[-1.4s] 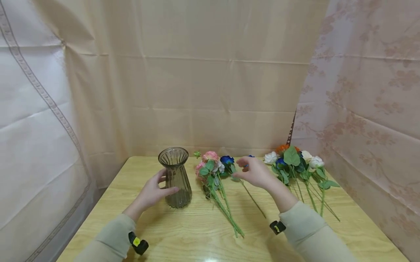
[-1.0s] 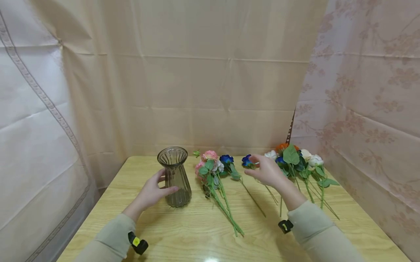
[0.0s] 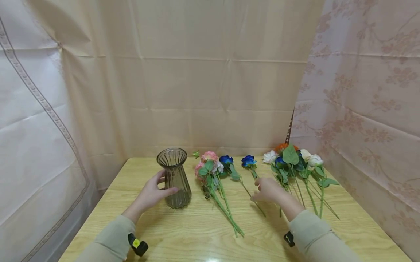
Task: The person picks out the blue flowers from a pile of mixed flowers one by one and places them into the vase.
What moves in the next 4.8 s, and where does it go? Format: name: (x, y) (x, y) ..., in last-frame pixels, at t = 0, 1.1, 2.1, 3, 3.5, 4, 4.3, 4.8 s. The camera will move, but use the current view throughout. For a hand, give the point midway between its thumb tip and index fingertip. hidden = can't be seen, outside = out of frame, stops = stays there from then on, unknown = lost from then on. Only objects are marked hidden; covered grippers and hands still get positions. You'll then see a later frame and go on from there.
blue rose with leafy stem: (233, 172) (233, 172) (236, 173) (238, 162) (239, 151) (246, 137) stops
right hand: (254, 191) (255, 199) (254, 200) (251, 195) (246, 187) (244, 179) stops

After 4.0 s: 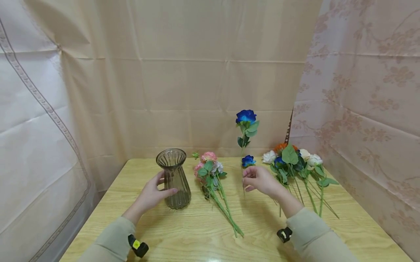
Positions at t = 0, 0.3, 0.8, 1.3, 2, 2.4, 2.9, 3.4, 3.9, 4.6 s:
blue rose with leafy stem: (245, 137) (247, 135) (246, 137) (245, 136) (243, 138) (240, 141) (236, 143) (232, 144) (228, 143) (226, 146)
right hand: (244, 179) (246, 178) (245, 180) (246, 180) (244, 181) (242, 183) (239, 186) (236, 186) (233, 187) (230, 190)

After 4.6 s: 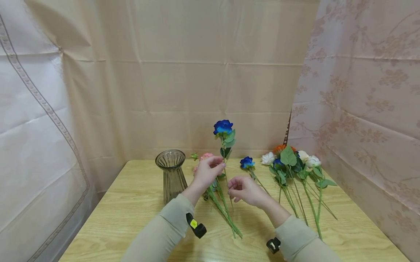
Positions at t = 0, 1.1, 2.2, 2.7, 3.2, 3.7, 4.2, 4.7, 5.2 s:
blue rose with leafy stem: (224, 147) (220, 146) (204, 128) (190, 121) (175, 116) (161, 112) (146, 109) (137, 103) (138, 99)
left hand: (225, 161) (223, 162) (207, 143) (195, 136) (181, 132) (168, 127) (156, 123) (149, 118) (148, 115)
right hand: (229, 191) (230, 187) (238, 171) (235, 166) (228, 163) (221, 158) (212, 155) (208, 151) (207, 145)

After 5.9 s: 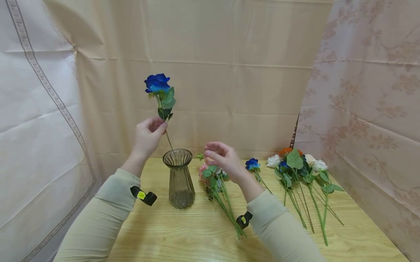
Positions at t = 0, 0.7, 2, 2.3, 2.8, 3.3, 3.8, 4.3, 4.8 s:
blue rose with leafy stem: (163, 108) (179, 126) (186, 150) stops
left hand: (167, 123) (177, 140) (178, 151) (175, 146) (174, 142) (171, 147) (171, 154) (175, 163) (181, 167)
right hand: (207, 149) (204, 157) (203, 166) (208, 159) (214, 154) (218, 159) (226, 160) (233, 161) (244, 159)

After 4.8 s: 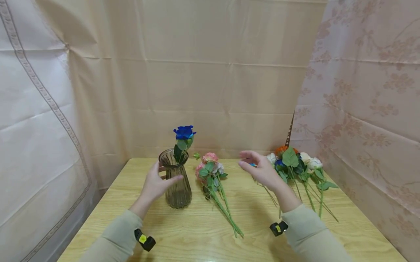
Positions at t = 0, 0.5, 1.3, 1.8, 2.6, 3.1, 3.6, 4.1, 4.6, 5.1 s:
right hand: (240, 158) (250, 158) (262, 160) (265, 168) (269, 185) (270, 191) (272, 198) (275, 199) (274, 199) (271, 197)

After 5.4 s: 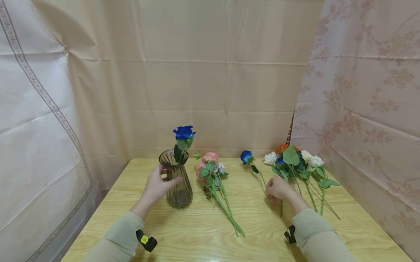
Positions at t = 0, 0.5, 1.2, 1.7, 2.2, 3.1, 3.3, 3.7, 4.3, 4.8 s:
blue rose with thin stem: (255, 168) (256, 157) (254, 145) (252, 143) (245, 145) (237, 147) stops
left hand: (179, 169) (179, 169) (179, 169) (179, 169) (179, 169) (179, 169) (178, 169) (175, 172) (178, 180) (194, 180)
right hand: (268, 192) (263, 183) (257, 174) (252, 173) (244, 177) (237, 181) stops

